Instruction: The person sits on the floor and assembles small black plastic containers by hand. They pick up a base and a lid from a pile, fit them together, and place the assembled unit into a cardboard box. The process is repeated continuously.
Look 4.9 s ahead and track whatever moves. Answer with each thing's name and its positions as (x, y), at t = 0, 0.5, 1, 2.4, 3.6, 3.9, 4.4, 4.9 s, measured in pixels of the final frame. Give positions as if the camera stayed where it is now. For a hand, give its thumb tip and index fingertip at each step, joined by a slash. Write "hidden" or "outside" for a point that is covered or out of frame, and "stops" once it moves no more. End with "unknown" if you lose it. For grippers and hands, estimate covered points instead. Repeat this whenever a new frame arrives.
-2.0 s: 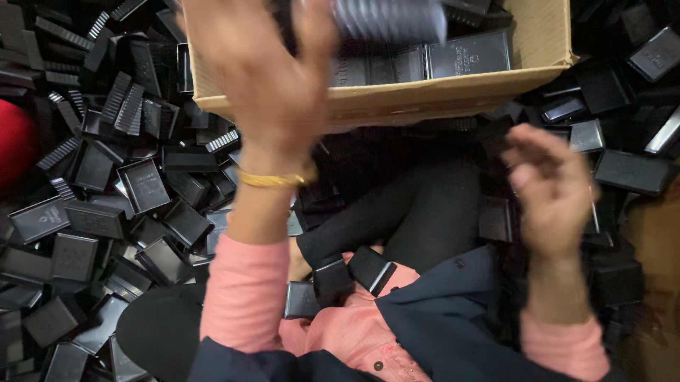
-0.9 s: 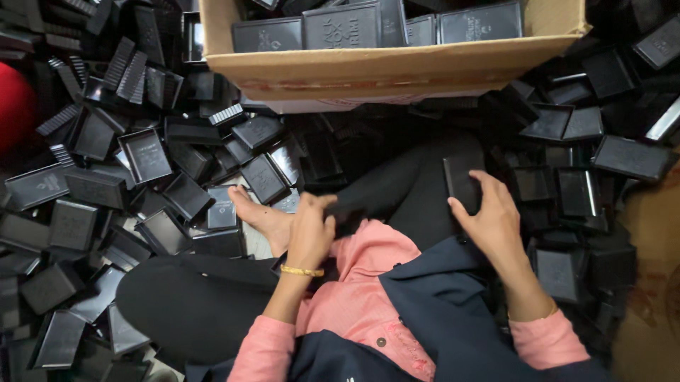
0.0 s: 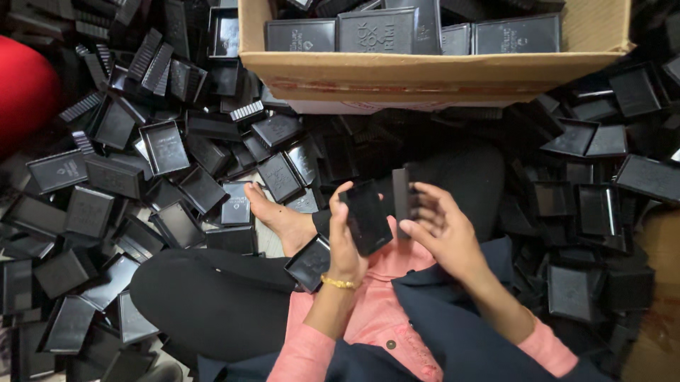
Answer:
black plastic container base: (365, 218) (381, 244) (360, 161) hidden hidden hidden hidden hidden
black plastic container lid: (402, 202) (388, 235) (360, 152) hidden hidden hidden hidden hidden
black plastic container base: hidden hidden hidden (361, 229) (333, 225) hidden hidden hidden
black plastic container lid: hidden hidden hidden (374, 218) (333, 215) hidden hidden hidden
black plastic container base: hidden hidden hidden (214, 123) (214, 123) (214, 123) (214, 127) (261, 205)
black plastic container lid: hidden hidden hidden hidden hidden hidden (333, 158) (303, 187)
left hand: (348, 208)/(353, 182) (354, 194)/(362, 202) (325, 207)/(327, 212) (343, 197)/(362, 192) (281, 198)/(273, 183) (268, 145)/(263, 142) (248, 143)/(246, 143) (250, 200)/(253, 188)
right hand: (400, 227)/(415, 186) (399, 244)/(383, 228) (396, 180)/(395, 160) (380, 231)/(383, 191) (356, 234)/(355, 207) (464, 31)/(466, 36) (320, 162)/(322, 136) (304, 200)/(316, 175)

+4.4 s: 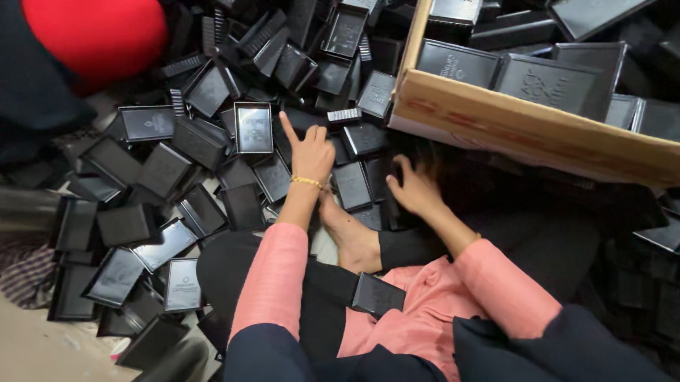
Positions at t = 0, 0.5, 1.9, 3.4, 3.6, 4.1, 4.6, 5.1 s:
black plastic container base: (303, 122) (330, 212) (357, 223) hidden hidden hidden hidden hidden
black plastic container lid: (402, 180) (379, 207) (366, 222) hidden hidden hidden hidden hidden
black plastic container base: hidden hidden hidden (311, 160) (321, 145) (349, 219) (353, 219) (358, 235)
black plastic container lid: hidden hidden hidden (420, 202) (404, 194) (362, 217) (362, 215) (361, 225)
left hand: (327, 145)/(325, 144) (317, 202)/(322, 192) (336, 197)/(355, 181) (323, 167)/(322, 166) (327, 173)/(323, 167) (333, 194)/(339, 183) (337, 200)/(349, 181) (328, 193)/(332, 199)
right hand: (388, 180)/(396, 155) (375, 220)/(395, 198) (373, 237)/(375, 201) (422, 208)/(434, 179) (420, 203)/(421, 197) (370, 244)/(371, 205) (369, 238)/(374, 200) (377, 240)/(372, 238)

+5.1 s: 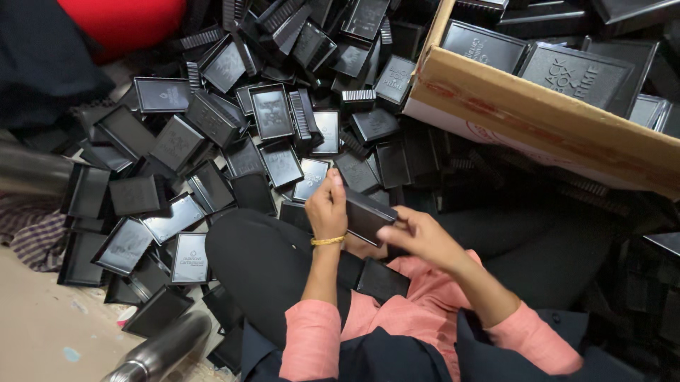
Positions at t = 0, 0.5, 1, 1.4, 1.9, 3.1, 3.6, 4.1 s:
black plastic container base: (365, 221) (617, 26) (499, 11) stops
black plastic container lid: (369, 211) (618, 16) (500, 3) stops
black plastic container base: (325, 132) (325, 132) (322, 128) (335, 180) (373, 207) hidden hidden hidden
black plastic container lid: hidden hidden (421, 200) (393, 228) (390, 200) hidden hidden hidden
black plastic container base: hidden hidden hidden hidden (325, 162) (326, 155) (332, 180) (349, 196)
black plastic container lid: hidden hidden hidden (392, 142) (392, 142) (392, 142) (393, 157) (362, 211)
left hand: (338, 176)/(341, 184) (340, 128)/(331, 105) (345, 136)/(324, 104) (341, 176)/(336, 146) (347, 178)/(346, 162) (349, 165)/(336, 146) (322, 183)/(304, 154) (313, 179)/(344, 162)
right hand: (385, 227)/(378, 225) (538, 146)/(518, 142) (412, 213)/(413, 191) (398, 246)/(401, 220) (381, 226)/(400, 186) (560, 139)/(539, 136) (394, 179)/(405, 135) (364, 236)/(384, 209)

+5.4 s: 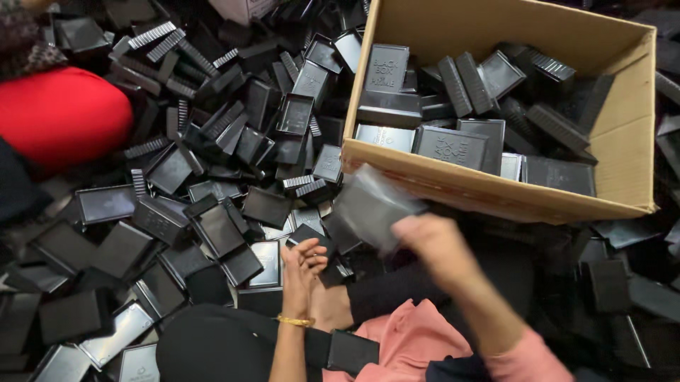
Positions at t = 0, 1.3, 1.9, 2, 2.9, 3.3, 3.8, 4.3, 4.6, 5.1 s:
cardboard box: (499, 117) (275, 131) (110, 223) (124, 203) stops
black plastic container base: hidden hidden hidden hidden (300, 269) (303, 269) (349, 274) (367, 288) (373, 291) (390, 308)
black plastic container lid: hidden hidden hidden hidden hidden (358, 157) (363, 266) (375, 283) (380, 286) (391, 298)
left hand: (292, 253)/(311, 248) (151, 344)/(95, 319) outside (154, 367)/(138, 355) (261, 256)/(290, 238) (284, 263)/(288, 231) (347, 276)/(344, 257) (343, 261)/(357, 245) (348, 265)/(369, 252) (388, 278)/(367, 290)
right hand: (395, 229)/(395, 240) (431, 79)/(424, 60) (327, 112)/(317, 100) (367, 167)/(361, 162) (329, 129)/(340, 106) (367, 184)/(366, 165) (372, 306)/(374, 260) (394, 327)/(397, 283) (400, 335)/(399, 292) (416, 328)/(414, 300)

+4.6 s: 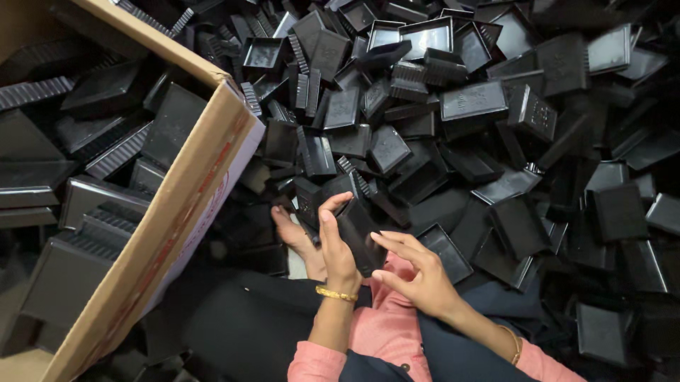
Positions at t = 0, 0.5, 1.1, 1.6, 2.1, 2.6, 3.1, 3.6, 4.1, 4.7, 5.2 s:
black plastic container base: (357, 239) (374, 253) (93, 133) stops
black plastic container lid: (364, 233) (375, 243) (91, 126) stops
black plastic container base: hidden hidden hidden (382, 186) (394, 247) (398, 240) (405, 254) hidden hidden hidden hidden
black plastic container lid: (506, 186) (506, 186) (499, 187) (468, 206) (419, 235) (409, 237) (410, 241) hidden hidden hidden hidden
black plastic container base: hidden hidden hidden hidden hidden hidden hidden hidden (394, 206) (389, 234) (389, 262)
black plastic container lid: hidden hidden hidden hidden hidden (478, 114) (478, 114) (478, 114) (533, 172) (402, 230) (393, 252)
left hand: (323, 216)/(345, 201) (362, 224)/(343, 238) (378, 160)/(370, 116) (366, 215)/(364, 195) (390, 236)/(386, 209) (387, 224)/(396, 202) (395, 219)/(366, 229) (171, 188)/(141, 174) (375, 214)/(373, 188) (375, 219)/(387, 193) (374, 232)/(347, 242)
right hand: (379, 277)/(375, 237) (396, 269)/(395, 243) (475, 199)/(509, 157) (500, 205)/(501, 189) (407, 260)/(419, 206) (405, 264)/(414, 219) (417, 267)/(418, 241) (462, 144)/(467, 84) (507, 202)/(522, 156) (391, 253)/(411, 219) (411, 282)/(411, 254)

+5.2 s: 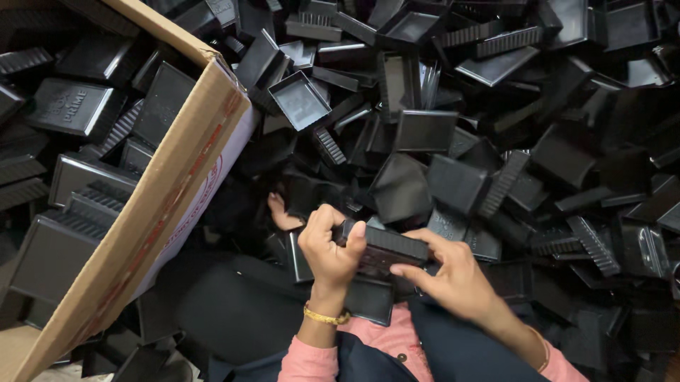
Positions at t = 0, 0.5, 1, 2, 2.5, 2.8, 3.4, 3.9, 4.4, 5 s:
black plastic container base: hidden hidden (319, 168) (361, 219) (358, 248) (322, 246) (27, 153) stops
black plastic container lid: (426, 132) (426, 132) (429, 149) (371, 215) (362, 238) (326, 238) (25, 143) stops
black plastic container base: hidden hidden hidden hidden hidden hidden (300, 182) (375, 230) (370, 236) (376, 246)
black plastic container lid: hidden hidden hidden hidden hidden hidden (441, 218) (409, 223) (388, 230) (378, 235)
right hand: (402, 273)/(404, 245) (415, 180)/(408, 128) (429, 184)/(445, 134) (364, 249)/(383, 198) (376, 268)/(382, 236) (385, 268)/(376, 233) (456, 249)/(439, 213) (425, 226)/(429, 198) (392, 254)/(397, 206) (396, 261)/(394, 234)

